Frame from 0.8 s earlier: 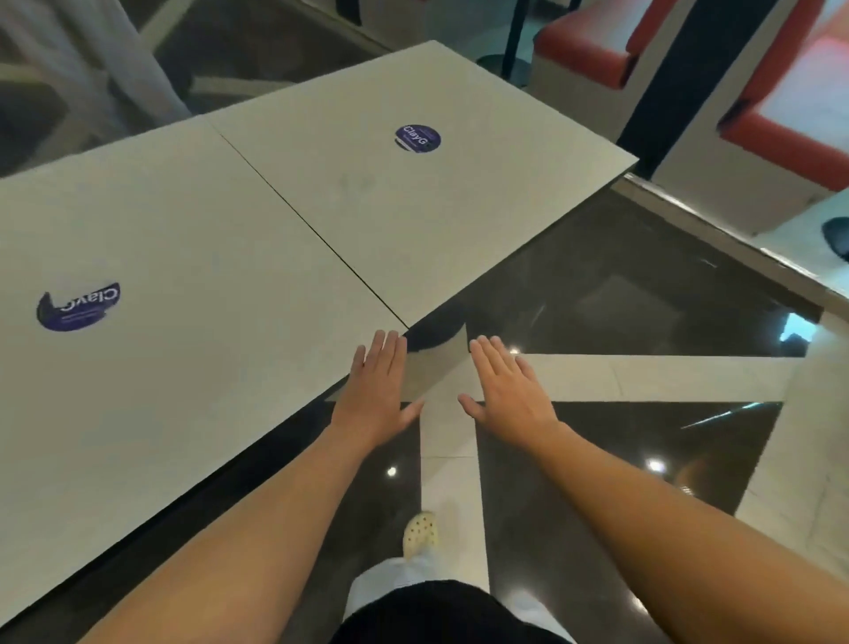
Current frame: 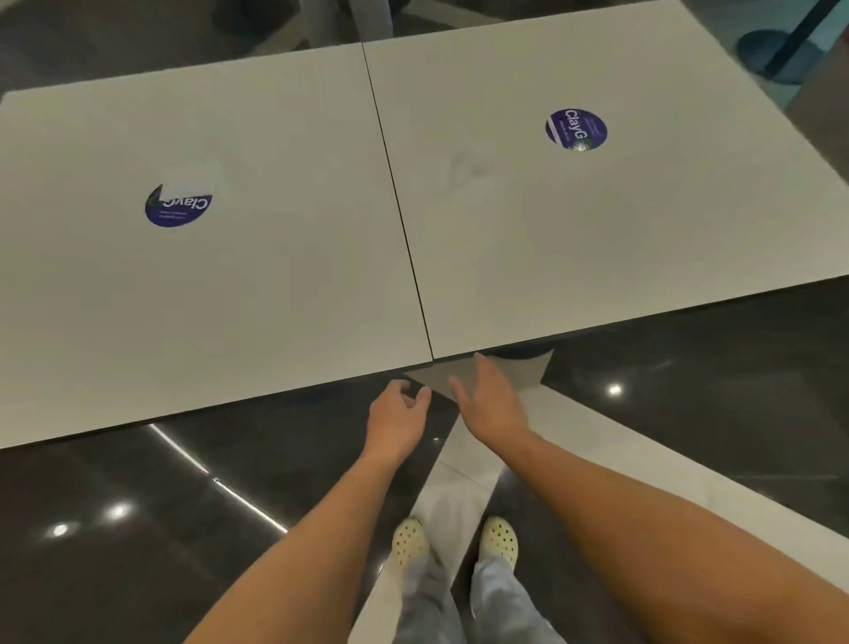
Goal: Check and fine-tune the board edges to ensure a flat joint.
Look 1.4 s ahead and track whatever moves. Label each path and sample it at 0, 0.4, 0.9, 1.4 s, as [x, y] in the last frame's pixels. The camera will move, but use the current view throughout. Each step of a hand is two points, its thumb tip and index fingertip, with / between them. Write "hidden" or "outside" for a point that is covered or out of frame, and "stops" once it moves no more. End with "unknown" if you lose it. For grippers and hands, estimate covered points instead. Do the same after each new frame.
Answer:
left hand: [425, 384]/[406, 378] [394, 344]/[405, 351] [401, 340]/[397, 349] [404, 341]/[402, 348]
right hand: [451, 373]/[479, 350] [461, 328]/[454, 338] [453, 330]/[449, 335] [452, 332]/[451, 337]

